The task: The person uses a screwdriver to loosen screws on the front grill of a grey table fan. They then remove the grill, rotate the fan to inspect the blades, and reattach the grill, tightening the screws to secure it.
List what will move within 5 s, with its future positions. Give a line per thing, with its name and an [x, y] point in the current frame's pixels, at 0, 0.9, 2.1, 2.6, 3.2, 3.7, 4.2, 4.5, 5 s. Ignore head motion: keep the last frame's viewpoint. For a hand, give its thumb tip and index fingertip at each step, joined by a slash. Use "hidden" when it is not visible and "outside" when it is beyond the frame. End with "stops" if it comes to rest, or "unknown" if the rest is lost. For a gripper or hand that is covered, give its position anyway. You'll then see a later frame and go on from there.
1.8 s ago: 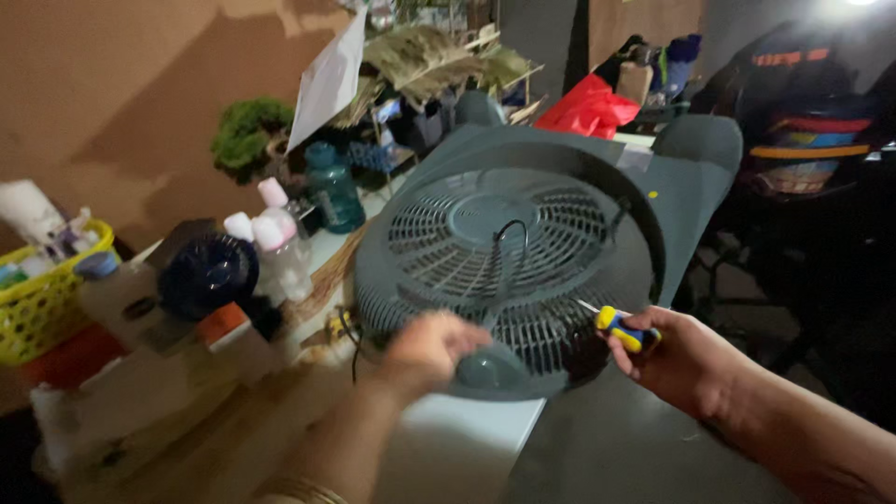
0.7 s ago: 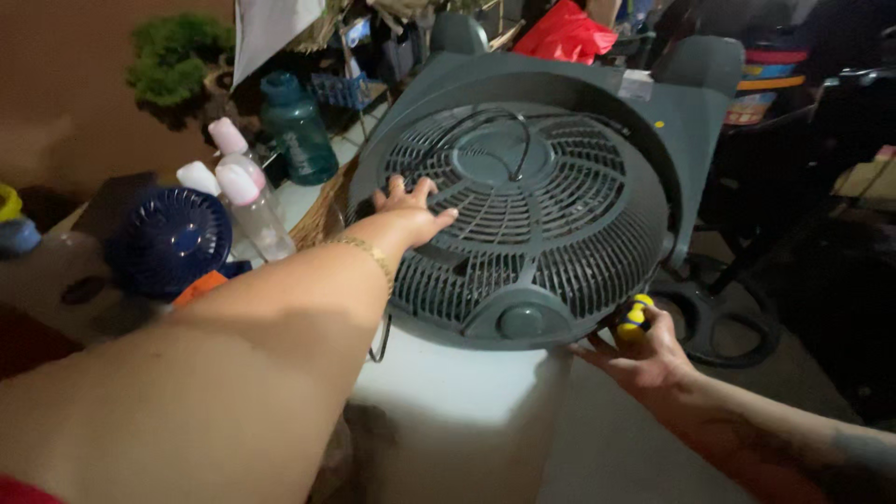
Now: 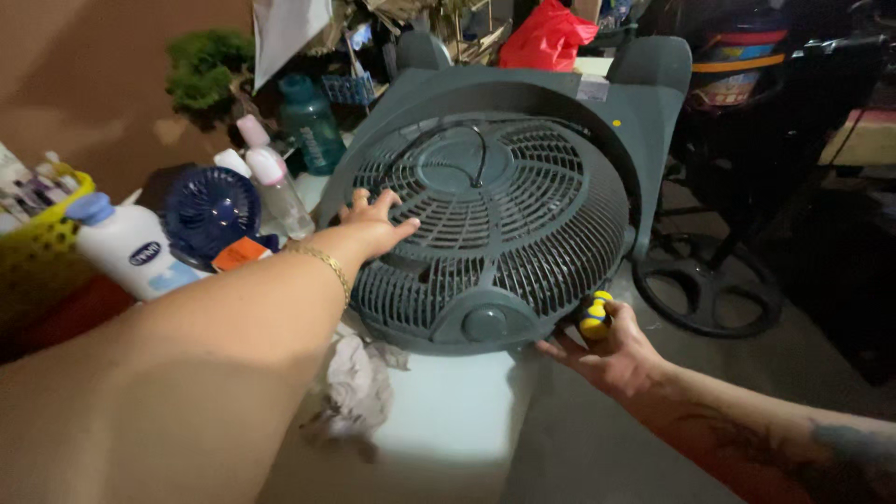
grey table fan: [483, 200] [436, 208] [426, 200] stops
yellow and blue stubby screwdriver: [595, 314] [549, 343] [576, 312] [547, 292] stops
left hand: [416, 226]/[396, 199] [403, 225]/[386, 197] [459, 215]/[466, 145] [478, 245]/[478, 189] stops
right hand: [603, 303]/[570, 306] [557, 337]/[537, 332] [554, 318]/[573, 293] [533, 307]/[536, 275] [546, 315]/[536, 277] stops

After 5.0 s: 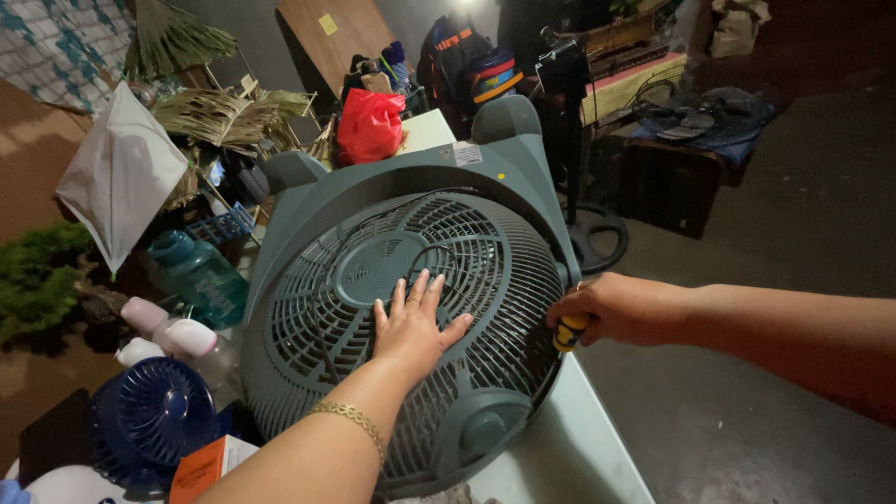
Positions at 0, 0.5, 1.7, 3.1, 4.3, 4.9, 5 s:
right hand: [586, 347]/[544, 321] [580, 346]/[540, 321] [581, 344]/[554, 341] [578, 346]/[548, 324] [575, 349]/[546, 329] [566, 357]/[545, 325] [573, 353]/[547, 324]

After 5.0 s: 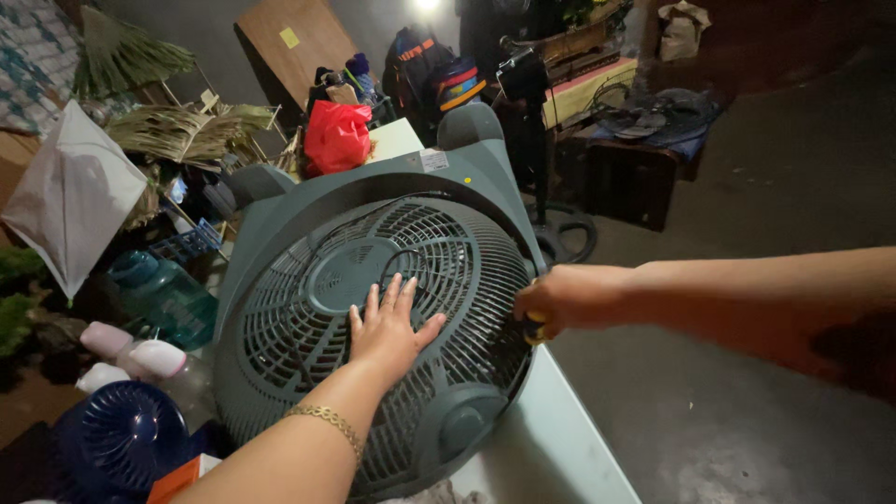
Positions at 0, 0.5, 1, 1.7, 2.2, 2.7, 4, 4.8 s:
yellow and blue stubby screwdriver: [535, 328] [615, 337] [608, 370] [577, 343] [563, 340] [553, 344] [541, 342] [556, 343]
left hand: [442, 321]/[410, 278] [431, 329]/[396, 272] [451, 332]/[421, 262] [495, 386]/[493, 354] [495, 390]/[491, 355] [495, 393]/[493, 358] [491, 390]/[489, 355] [518, 353]/[510, 333]
right hand: [545, 343]/[519, 317] [627, 339]/[618, 334] [616, 350]/[604, 361] [587, 357]/[569, 330] [579, 352]/[547, 327] [576, 351]/[538, 340] [551, 339]/[522, 343] [576, 336]/[539, 350]

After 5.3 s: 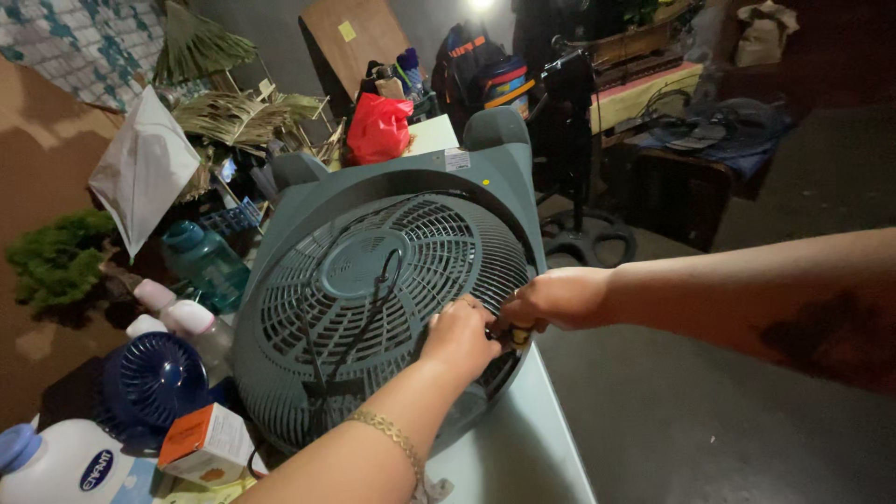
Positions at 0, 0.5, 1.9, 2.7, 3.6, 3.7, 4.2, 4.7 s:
left hand: [499, 347]/[490, 326] [484, 336]/[487, 309] [485, 345]/[485, 307] [526, 349]/[510, 300] [542, 345]/[506, 317] [542, 346]/[506, 315] [525, 340]/[508, 302] [531, 343]/[512, 297]
right hand: [536, 325]/[498, 333] [521, 344]/[496, 314] [532, 343]/[504, 317] [528, 331]/[515, 332] [516, 328]/[531, 312] [516, 331]/[531, 322] [534, 337]/[511, 321] [539, 331]/[526, 325]

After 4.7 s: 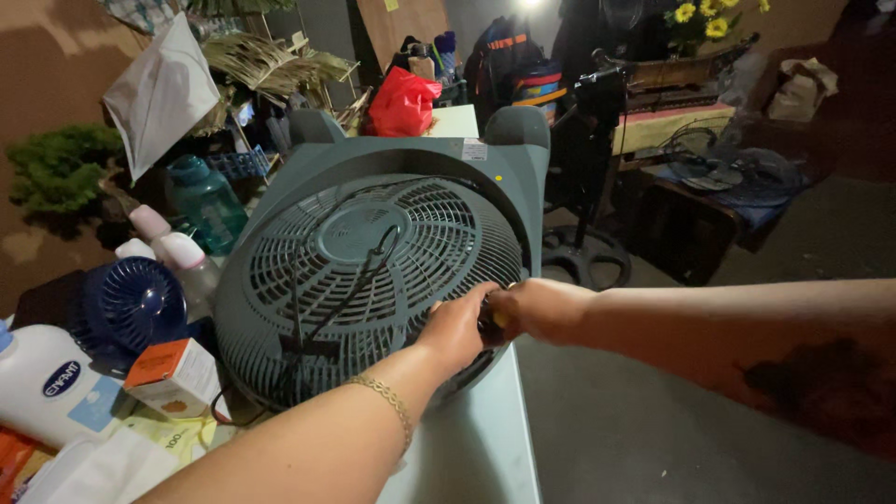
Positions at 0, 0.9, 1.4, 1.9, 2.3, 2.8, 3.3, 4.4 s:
right hand: [513, 326]/[502, 318] [496, 339]/[494, 318] [512, 326]/[492, 313] [510, 315]/[494, 305] [497, 319]/[507, 303] [505, 324]/[486, 305] [498, 334]/[481, 309] [490, 319]/[498, 308]

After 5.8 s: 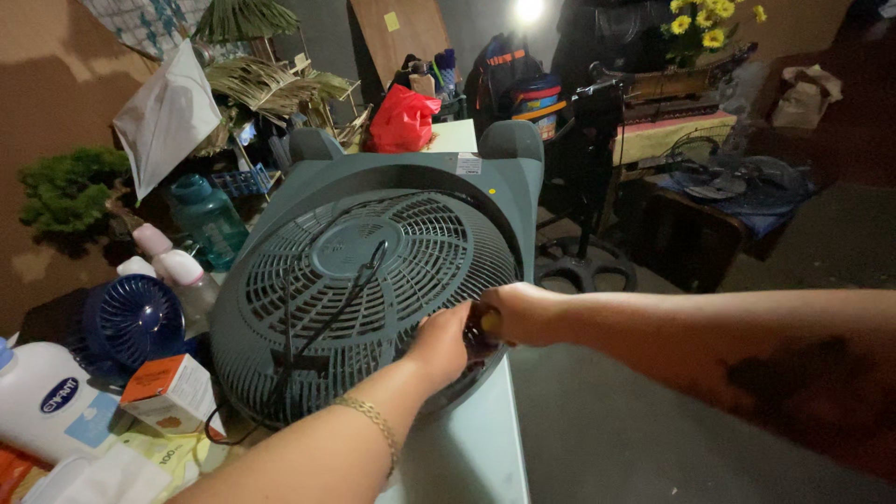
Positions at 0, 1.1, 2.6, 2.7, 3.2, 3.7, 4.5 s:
yellow and blue stubby screwdriver: [489, 325] [493, 330] [496, 326] [497, 330] [518, 348] [534, 364] [532, 378]
left hand: [491, 349]/[485, 317] [491, 350]/[486, 306] [483, 342]/[480, 302] [476, 335]/[475, 299] [491, 378]/[496, 379] [482, 375]/[487, 374] [466, 380]/[464, 381]
right hand: [486, 334]/[485, 324] [493, 353]/[481, 322] [491, 340]/[496, 328] [497, 346]/[488, 326] [528, 365]/[515, 336] [551, 377]/[541, 350] [547, 392]/[541, 392]

